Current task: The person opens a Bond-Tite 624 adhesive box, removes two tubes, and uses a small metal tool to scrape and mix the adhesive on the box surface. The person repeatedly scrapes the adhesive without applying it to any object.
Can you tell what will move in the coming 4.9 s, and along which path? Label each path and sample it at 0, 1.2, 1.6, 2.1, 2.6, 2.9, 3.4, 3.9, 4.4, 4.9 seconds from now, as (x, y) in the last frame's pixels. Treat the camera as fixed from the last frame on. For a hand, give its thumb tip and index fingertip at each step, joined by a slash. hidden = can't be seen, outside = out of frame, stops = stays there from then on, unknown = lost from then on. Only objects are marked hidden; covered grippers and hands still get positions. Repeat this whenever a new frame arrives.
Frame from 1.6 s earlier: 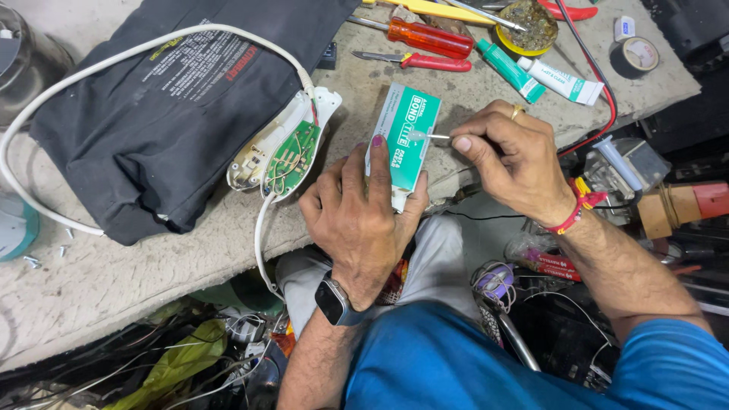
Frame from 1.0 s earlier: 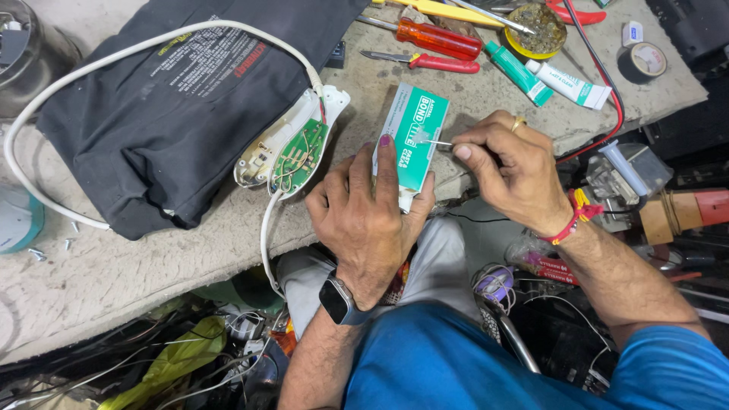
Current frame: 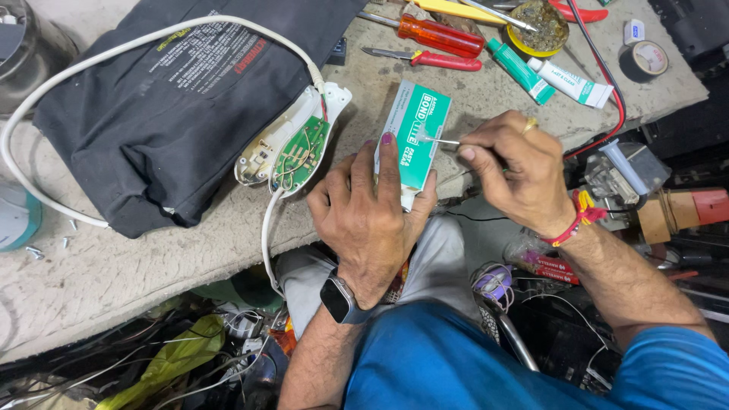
small metal mixing tool: (445, 141) (446, 135) (444, 120) (446, 127) (449, 120) (446, 127) (452, 117) (447, 134) (449, 121) (447, 131)
right hand: (467, 141)/(471, 133) (463, 132)/(464, 125) (460, 120)/(460, 113) (463, 121)/(462, 117) (470, 120)/(469, 117) (472, 119)/(468, 117) (474, 121)/(473, 118) (466, 130)/(466, 126) (470, 125)/(470, 123) (466, 131)/(467, 124)

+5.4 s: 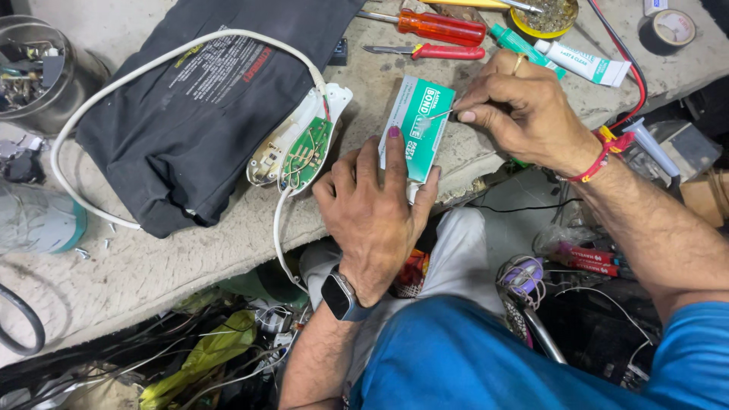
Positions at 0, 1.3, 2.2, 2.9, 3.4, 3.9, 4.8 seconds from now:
left hand: (433, 170)/(393, 131) (419, 167)/(377, 142) stops

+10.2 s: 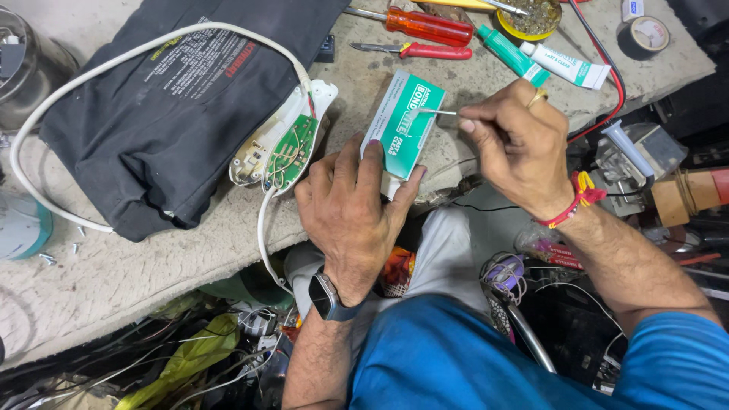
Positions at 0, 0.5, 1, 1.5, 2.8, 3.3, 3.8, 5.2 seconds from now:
small metal mixing tool: (441, 112) (432, 122) (429, 120) (430, 124) (431, 126) (429, 127) (431, 131) (435, 115)
right hand: (459, 124)/(462, 119) (453, 118)/(453, 111) (446, 118)/(447, 111) (451, 127)/(453, 121) (447, 130)/(448, 121) stops

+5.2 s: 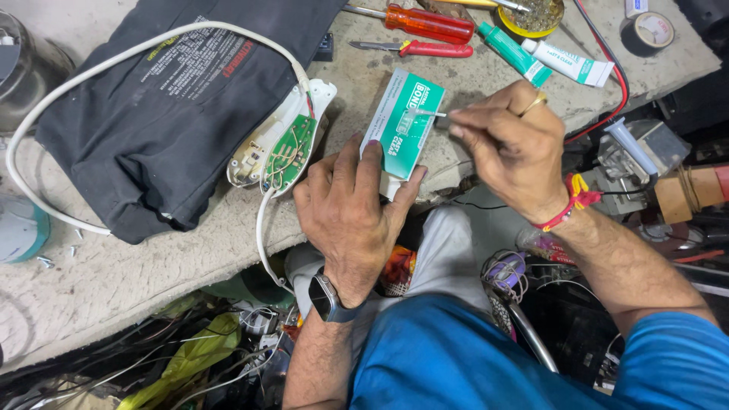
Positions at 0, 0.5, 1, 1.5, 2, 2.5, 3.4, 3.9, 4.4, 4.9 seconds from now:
small metal mixing tool: (434, 114) (433, 131) (432, 121) (429, 128) (422, 107) (430, 108) (420, 124) (429, 112) (428, 104) (432, 112)
right hand: (447, 132)/(451, 119) (446, 132)/(447, 119) (449, 136)/(453, 121) (456, 137)/(458, 127) (451, 110)/(451, 101) (448, 107)/(443, 98) (448, 125)/(446, 114) (449, 118)/(451, 111) stops

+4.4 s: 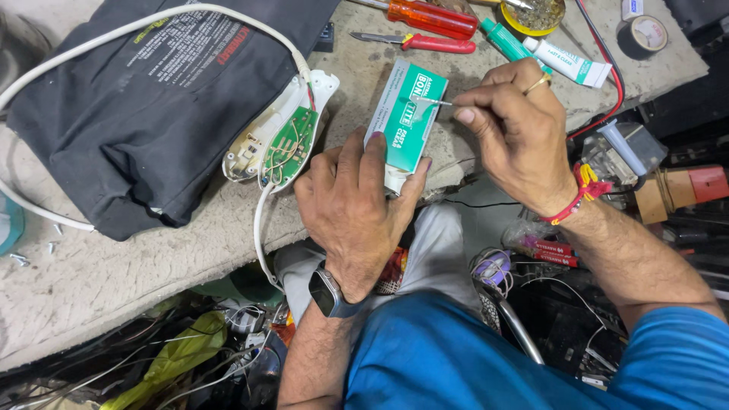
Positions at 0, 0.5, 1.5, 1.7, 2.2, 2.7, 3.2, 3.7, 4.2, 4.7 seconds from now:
small metal mixing tool: (436, 102) (441, 111) (444, 95) (442, 118) (441, 121) (441, 124) (437, 128) (435, 118) (434, 111) (440, 115)
right hand: (456, 120)/(462, 112) (456, 122)/(465, 113) (471, 109)/(475, 95) (460, 124)/(464, 114) (462, 127)/(465, 118) (465, 131)/(467, 123) (458, 138)/(461, 127) (460, 130)/(465, 121) (466, 115)/(466, 110) (470, 115)/(473, 110)

